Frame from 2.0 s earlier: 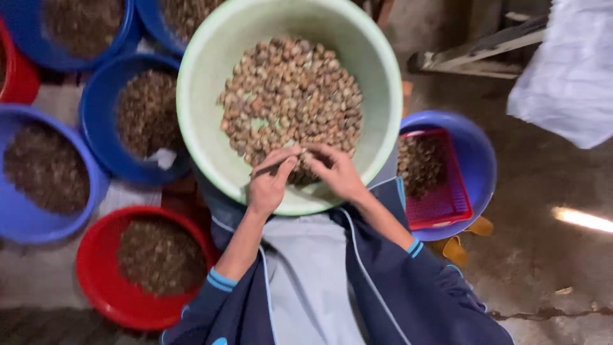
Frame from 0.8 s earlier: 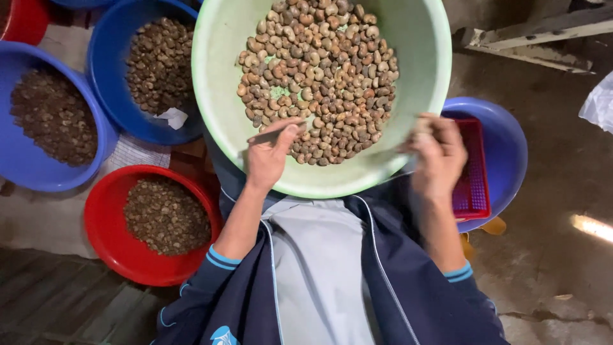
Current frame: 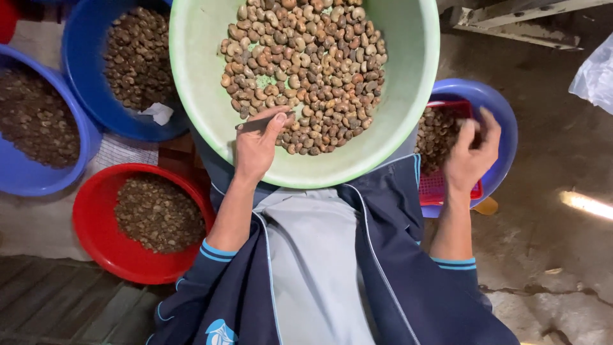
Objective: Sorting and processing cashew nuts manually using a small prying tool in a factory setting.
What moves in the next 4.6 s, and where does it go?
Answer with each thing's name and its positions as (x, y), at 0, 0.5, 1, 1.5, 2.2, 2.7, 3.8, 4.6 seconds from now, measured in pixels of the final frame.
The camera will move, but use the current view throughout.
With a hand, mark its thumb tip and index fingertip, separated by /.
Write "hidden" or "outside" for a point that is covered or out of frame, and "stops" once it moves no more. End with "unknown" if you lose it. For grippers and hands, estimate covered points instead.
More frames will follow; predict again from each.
right hand: (465, 121)/(480, 108) (351, 74)/(350, 72) (338, 85)/(342, 78) (305, 122)/(301, 109) (302, 129)/(294, 108) (307, 123)/(304, 104) (304, 127)/(302, 108) (306, 124)/(300, 108)

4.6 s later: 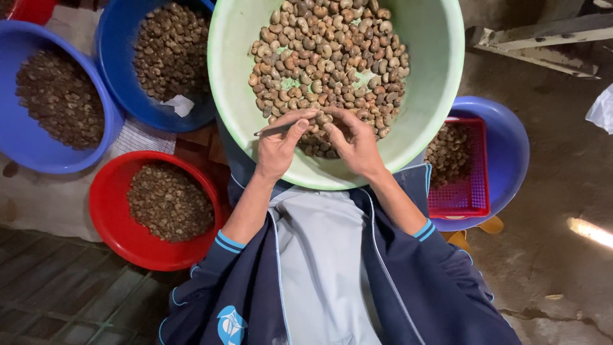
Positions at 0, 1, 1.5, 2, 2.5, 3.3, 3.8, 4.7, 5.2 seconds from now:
small metal prying knife: (279, 128) (289, 136) (283, 139) (281, 129) (287, 129) (289, 132) (297, 139) (293, 134) (293, 135)
cashew nut: hidden hidden hidden hidden hidden (339, 112) (336, 120) (334, 125) (333, 126)
left hand: (302, 119)/(314, 113) (313, 127)/(324, 119) (308, 126)/(318, 117) (303, 121)/(313, 114) (306, 124)/(313, 117) (311, 121)/(320, 112) (322, 127)/(332, 118) (315, 128)/(324, 120) (314, 129)/(323, 119)
right hand: (327, 126)/(322, 111) (335, 125)/(323, 103) (332, 125)/(323, 109) (469, 150)/(469, 149) (416, 106)/(415, 89) (345, 115)/(338, 112) (336, 127)/(336, 109) (330, 133)/(340, 119) (331, 133)/(338, 125)

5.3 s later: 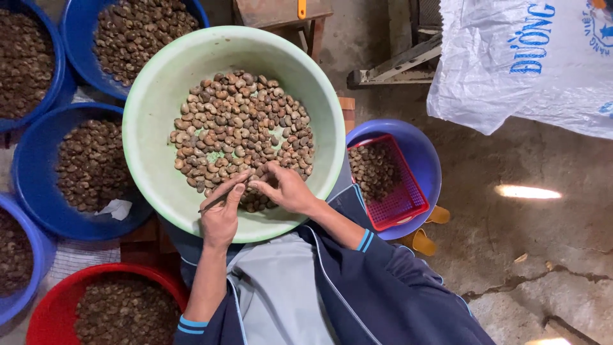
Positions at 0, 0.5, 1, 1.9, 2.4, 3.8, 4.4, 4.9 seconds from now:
cashew nut: (255, 176) (254, 177) (292, 164) hidden hidden hidden hidden hidden
left hand: (238, 185)/(245, 175) (241, 185)/(247, 173) (235, 182)/(241, 173) (228, 181)/(234, 172) (224, 183)/(232, 173) (235, 184)/(242, 175) (238, 184)/(245, 175) (241, 184)/(247, 171)
right hand: (255, 186)/(260, 177) (260, 173)/(255, 175) (290, 166)/(291, 156) (280, 141)/(277, 129) (242, 158)/(243, 155) (253, 187)/(257, 170) (253, 184)/(255, 171) (257, 176)/(250, 160)

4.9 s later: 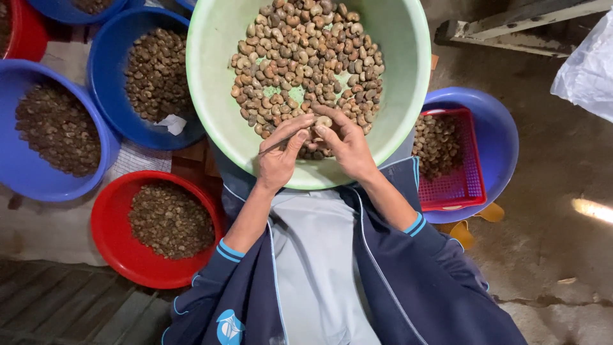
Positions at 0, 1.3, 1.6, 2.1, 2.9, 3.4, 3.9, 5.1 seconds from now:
small metal prying knife: (279, 144) (288, 133) (288, 133) (289, 131) (287, 140) (284, 138) stops
cashew nut: (323, 122) (443, 118) hidden hidden hidden hidden hidden hidden
right hand: (320, 126)/(316, 107) (453, 124)/(472, 108) (371, 101)/(371, 90) (343, 109)/(345, 106) (324, 128)/(322, 114) (321, 131)/(324, 114) (324, 129)/(328, 116) (385, 124)/(388, 93)

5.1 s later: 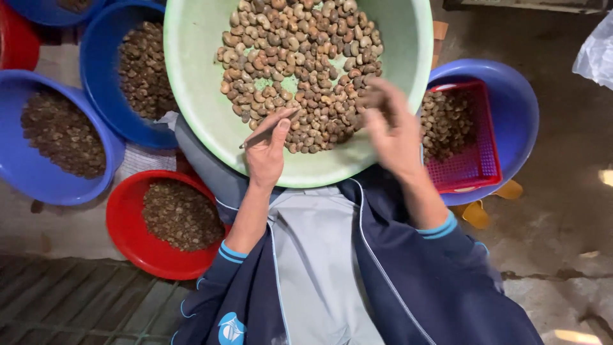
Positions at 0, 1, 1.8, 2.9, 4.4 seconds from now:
right hand: (370, 113)/(369, 79) (329, 56)/(322, 34) (307, 70)/(299, 59) (298, 108)/(291, 100) (308, 118)/(304, 96)

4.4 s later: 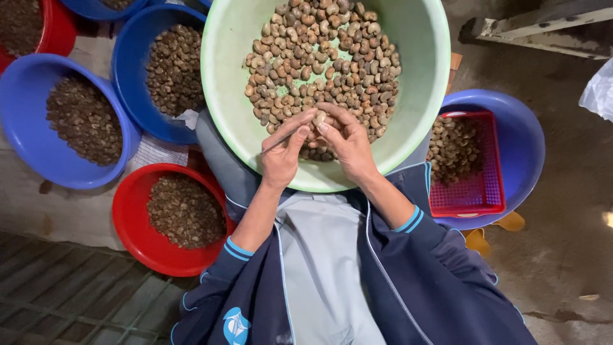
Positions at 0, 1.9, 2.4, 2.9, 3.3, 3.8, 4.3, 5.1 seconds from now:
small metal prying knife: (282, 142) (294, 130) (296, 135) (297, 138) (292, 136) (286, 135) (284, 132) (280, 140)

